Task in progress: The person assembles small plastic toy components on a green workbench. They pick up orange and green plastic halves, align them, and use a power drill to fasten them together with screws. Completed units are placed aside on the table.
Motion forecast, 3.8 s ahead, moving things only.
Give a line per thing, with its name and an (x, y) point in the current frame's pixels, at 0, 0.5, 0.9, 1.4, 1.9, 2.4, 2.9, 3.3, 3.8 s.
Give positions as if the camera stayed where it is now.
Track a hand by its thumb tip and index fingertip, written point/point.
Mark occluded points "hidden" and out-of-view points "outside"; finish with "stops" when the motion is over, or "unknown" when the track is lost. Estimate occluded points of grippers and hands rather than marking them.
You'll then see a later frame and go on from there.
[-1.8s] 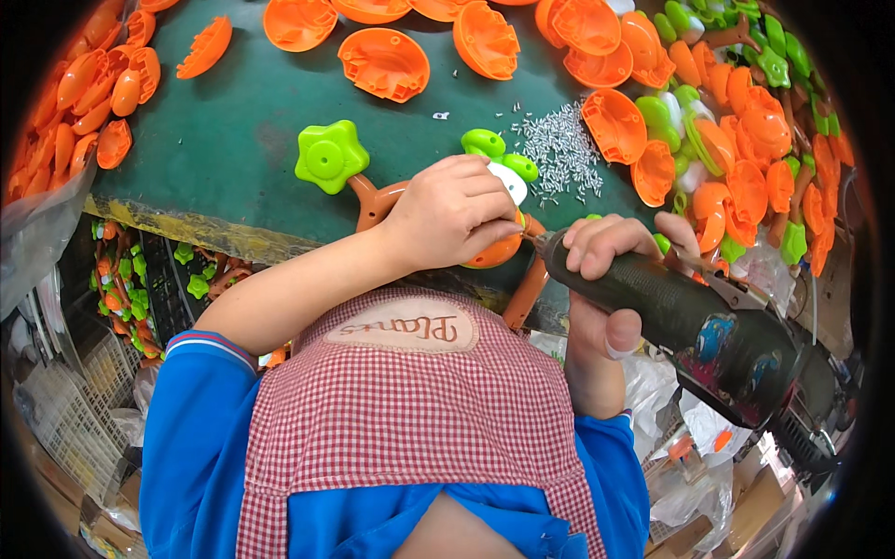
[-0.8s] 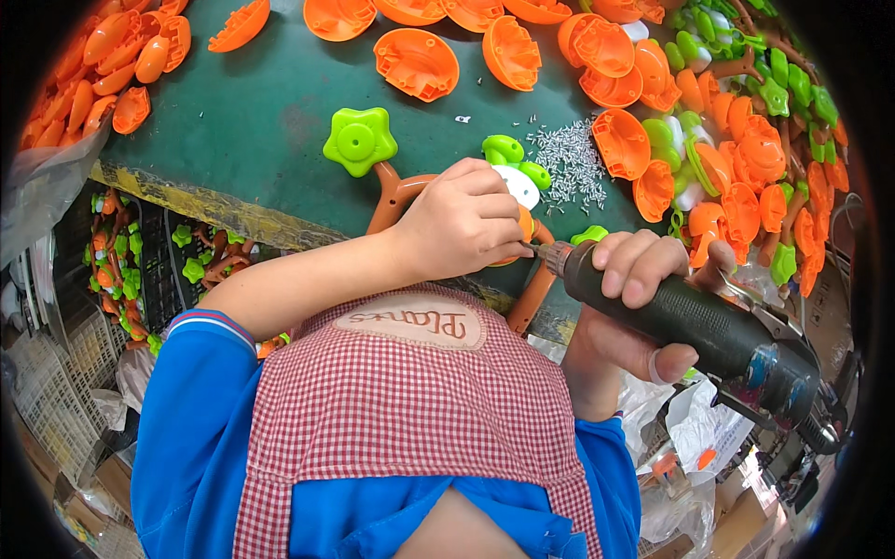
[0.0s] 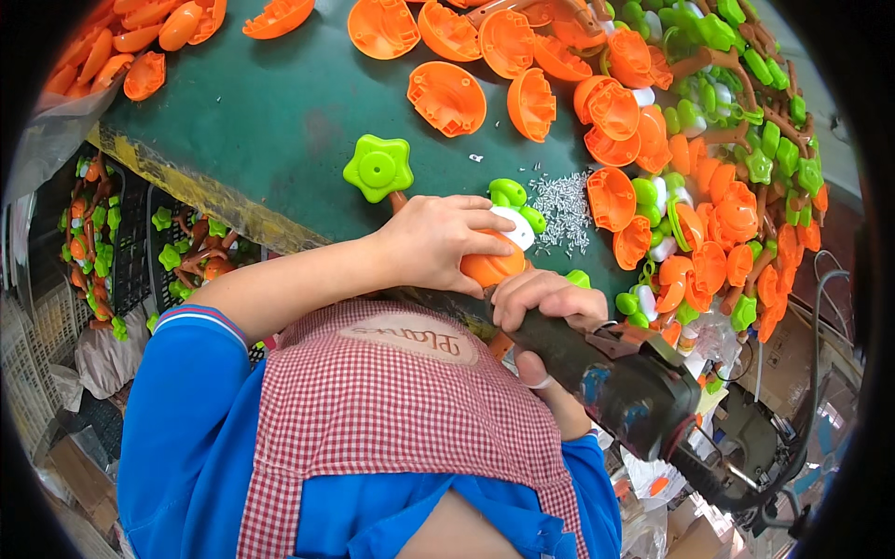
black electric screwdriver: (594, 370) (635, 335) (664, 196) (679, 268) (647, 293) (613, 261) (674, 288) (710, 381) (690, 322)
assembled orange toy with branches: (495, 257) (495, 258) (493, 260) (491, 260) (493, 259) (490, 264) (495, 257) (531, 209) (156, 327)
left hand: (476, 284)/(504, 249) (471, 288)/(507, 246) (497, 239)/(505, 212) (513, 235)/(519, 224) (484, 285)/(475, 201) (489, 285)/(464, 228) (494, 272)/(492, 193) (537, 187)/(520, 126) (147, 352)/(150, 347)
right hand: (518, 382)/(546, 304) (584, 377)/(575, 236) (627, 188)/(652, 140) (708, 341)/(725, 204) (657, 381)/(674, 208) (551, 287)/(555, 202) (686, 341)/(659, 188) (731, 431)/(765, 327) (710, 339)/(683, 294)

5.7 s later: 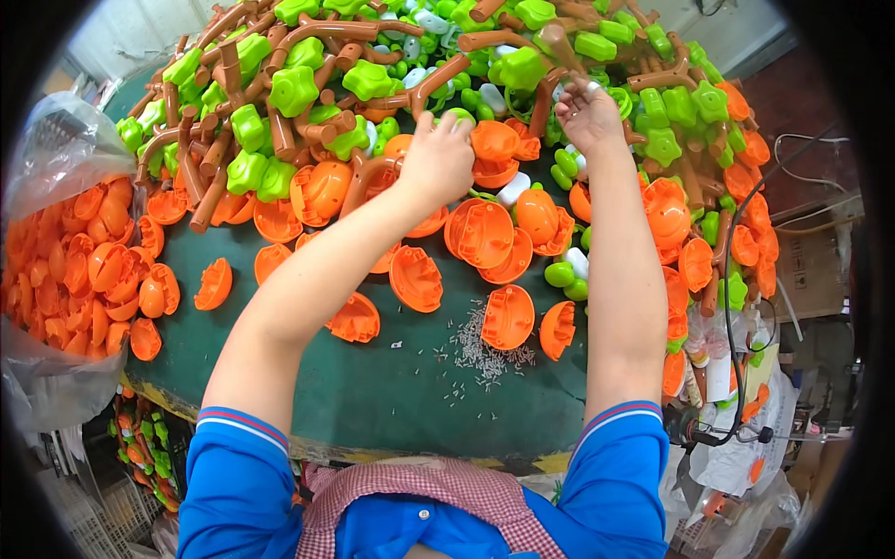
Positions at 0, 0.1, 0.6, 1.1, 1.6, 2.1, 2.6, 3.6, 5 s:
green ring with white face: hidden (462, 120) (463, 149) (406, 400) (410, 400) (419, 404) (428, 403) (443, 385) (435, 398)
brown branch with green star: (564, 56) (557, 58) (562, 92) (584, 172) (506, 342) (508, 402) (515, 402) (496, 403) (498, 405)
left hand: (460, 167)/(455, 156) (457, 159)/(448, 150) (458, 122)/(459, 132) (367, 413)/(379, 405) (402, 447)/(396, 443) (403, 449)/(407, 440) (418, 450)/(418, 443) (389, 395)/(389, 386) (369, 405)/(375, 387)
right hand: (578, 76)/(566, 77) (575, 67)/(555, 74) (573, 88)/(556, 84) (608, 182)/(566, 166) (495, 363)/(496, 333) (502, 418)/(498, 413) (505, 420)/(516, 402) (457, 429)/(447, 423) (450, 439)/(444, 436)

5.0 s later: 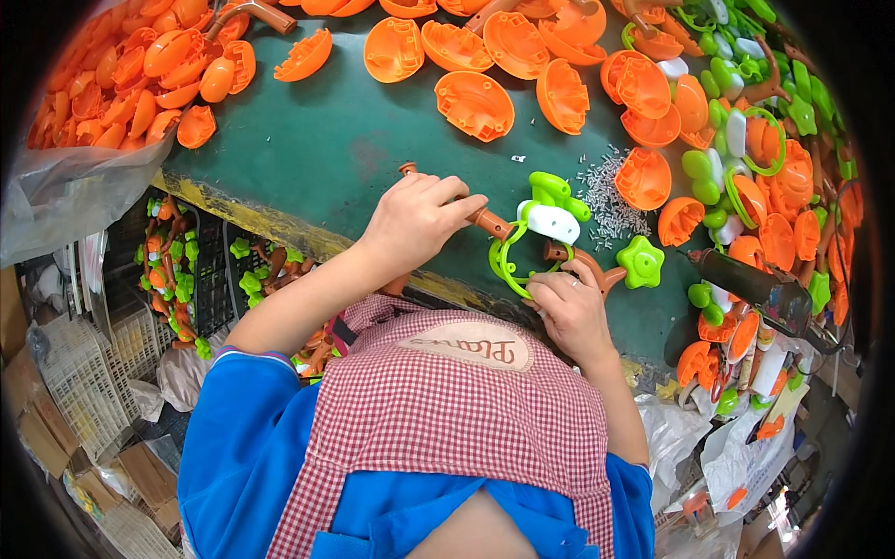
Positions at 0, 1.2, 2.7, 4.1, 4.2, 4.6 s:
green ring with white face: (537, 243) (536, 239) (534, 235) (549, 215) (549, 216) (550, 228)
brown branch with green star: (601, 277) (595, 307) (592, 273) (618, 272) (618, 271) (616, 285)
bare brown forked branch: (434, 217) (440, 192) (440, 240) stops
orange plastic half shell: hidden (597, 277) (524, 256) hidden hidden hidden
orange plastic half shell: (643, 179) (643, 179) (643, 179) (532, 249) (533, 254) (532, 263)
left hand: (462, 225)/(477, 204) (536, 250)/(533, 195) (553, 211)/(536, 212) (558, 207)/(537, 219) (557, 209)/(534, 218) (541, 277)/(538, 222)
right hand: (536, 298)/(533, 291) (606, 280)/(613, 257) (583, 272)/(593, 255) (531, 290)/(554, 233) (531, 293)/(553, 235) (545, 296)/(583, 257)

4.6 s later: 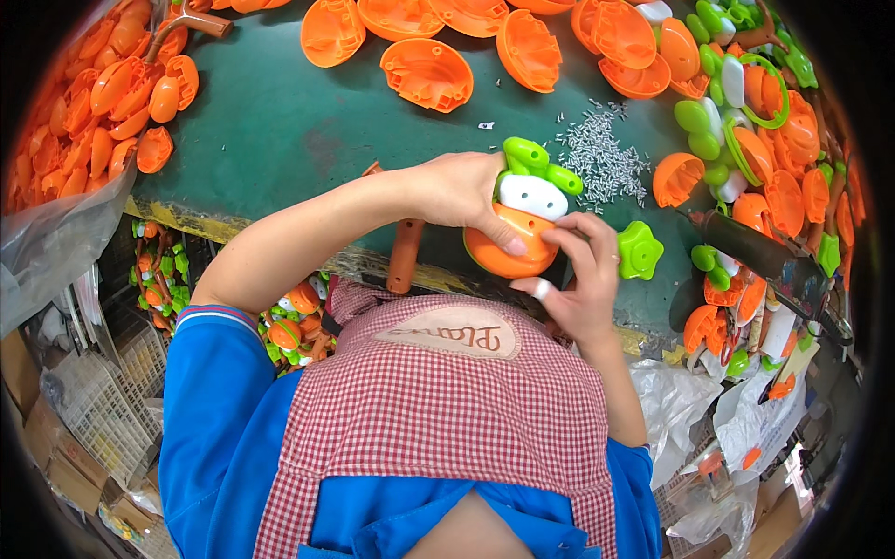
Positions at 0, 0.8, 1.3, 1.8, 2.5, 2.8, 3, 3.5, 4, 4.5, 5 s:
black electric screwdriver: (762, 259) (728, 253) (754, 296) (755, 297) (748, 284) (743, 275) (732, 260) (672, 198) (709, 236) (763, 283) (766, 284)
green ring with white face: (529, 200) (538, 193) hidden hidden (554, 179) (536, 194) (535, 193) (533, 190) (542, 199) stops
brown branch with green star: (608, 259) (594, 264) stops
bare brown forked branch: (408, 233) (414, 224) (410, 194) stops
orange plastic half shell: (510, 243) (528, 235) (527, 245) (527, 245) (527, 245) (525, 241) (523, 240) (522, 242) (527, 249) stops
left hand: (522, 256)/(517, 192) (511, 237)/(524, 155) (582, 206)/(584, 193) (582, 218)/(589, 204) (553, 226)/(563, 184) (536, 253)/(498, 145) (537, 250)/(498, 142) (546, 250)/(503, 149) (549, 229)/(541, 134) (594, 217)/(593, 202) (589, 210)/(595, 195)
right hand: (531, 275)/(569, 229) (703, 248)/(720, 180) (752, 355)/(790, 215) (765, 376)/(799, 236) (756, 364)/(779, 191) (731, 351)/(748, 156) (690, 320)/(689, 122) (612, 269)/(595, 136) (676, 240)/(699, 162) (768, 338)/(788, 208) (764, 335)/(788, 204)

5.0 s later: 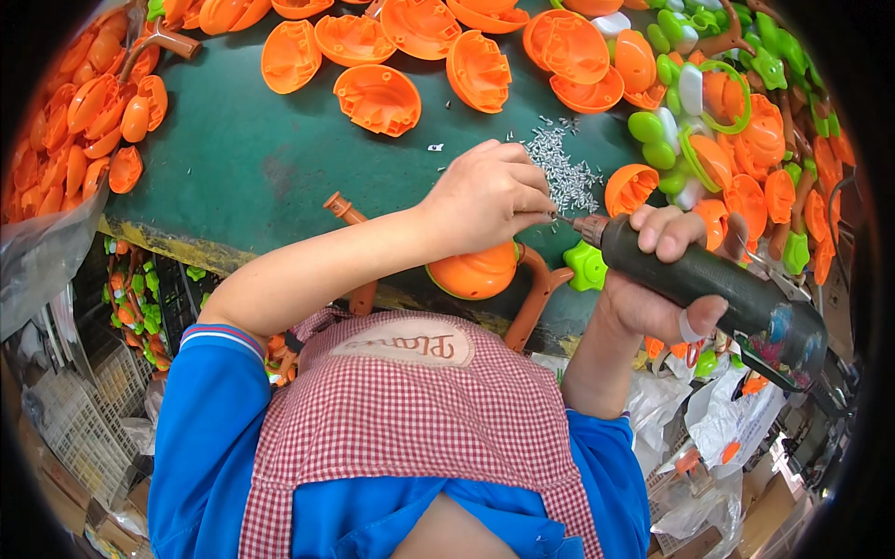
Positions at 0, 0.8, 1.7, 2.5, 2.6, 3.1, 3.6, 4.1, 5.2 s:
black electric screwdriver: (713, 291) (642, 308) (667, 375) (580, 435) (571, 404) (563, 388) (645, 167) (699, 220) (649, 268)
brown branch with green star: (544, 281) (529, 304) (534, 297) (527, 315) (520, 329) (533, 309) (546, 288) stops
bare brown forked branch: (358, 221) (373, 241) (374, 240) (372, 215) stops
left hand: (538, 225)/(543, 209) (496, 260)/(502, 243) (499, 276)/(502, 264) (466, 283)/(498, 240) (468, 283)/(501, 241) (468, 284)/(498, 235) (491, 212)/(487, 185) (518, 182)/(516, 169) (486, 222)/(492, 190)
right hand: (715, 340)/(740, 209) (582, 343)/(613, 238) (659, 460)/(723, 262) (519, 460)/(557, 289) (505, 440)/(519, 294) (523, 421)/(460, 298) (619, 172)/(635, 89) (711, 282)/(717, 127) (666, 357)/(670, 128)

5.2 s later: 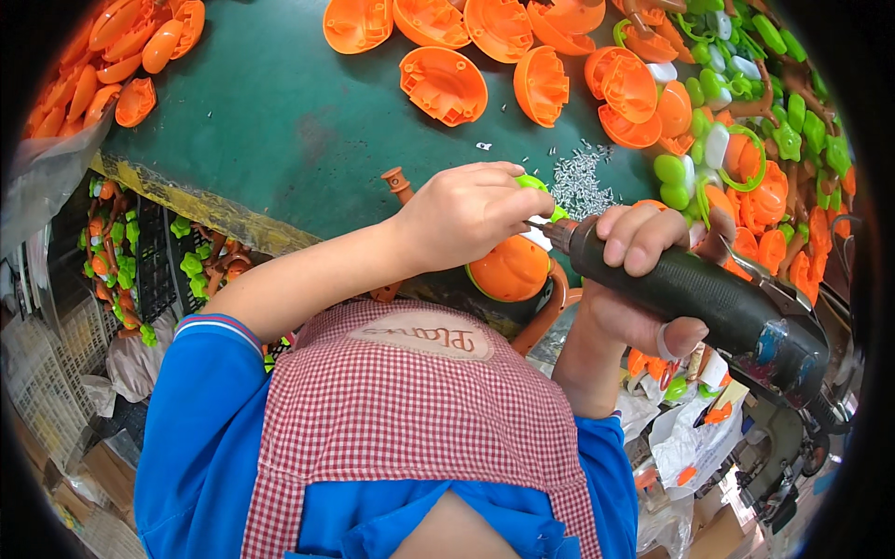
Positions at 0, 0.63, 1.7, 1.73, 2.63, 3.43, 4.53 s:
black electric screwdriver: (699, 296) (633, 281) (716, 342) stops
green ring with white face: (537, 231) (519, 212) hidden hidden hidden hidden hidden
brown branch with green star: (558, 300) (538, 328) hidden hidden hidden hidden hidden
green ring with white face: hidden hidden hidden hidden (524, 271) (520, 244) (505, 246)
brown branch with green star: hidden hidden hidden hidden outside outside (610, 299)
left hand: (528, 228)/(544, 200) (499, 270)/(492, 210) (194, 310)/(209, 281) (202, 352)/(262, 303) unknown
right hand: (695, 367)/(726, 194) (561, 327)/(568, 199) (726, 352)/(741, 366) (733, 340)/(752, 351) (491, 297)/(488, 272) (653, 20)/(644, 1) (564, 293)/(556, 288)

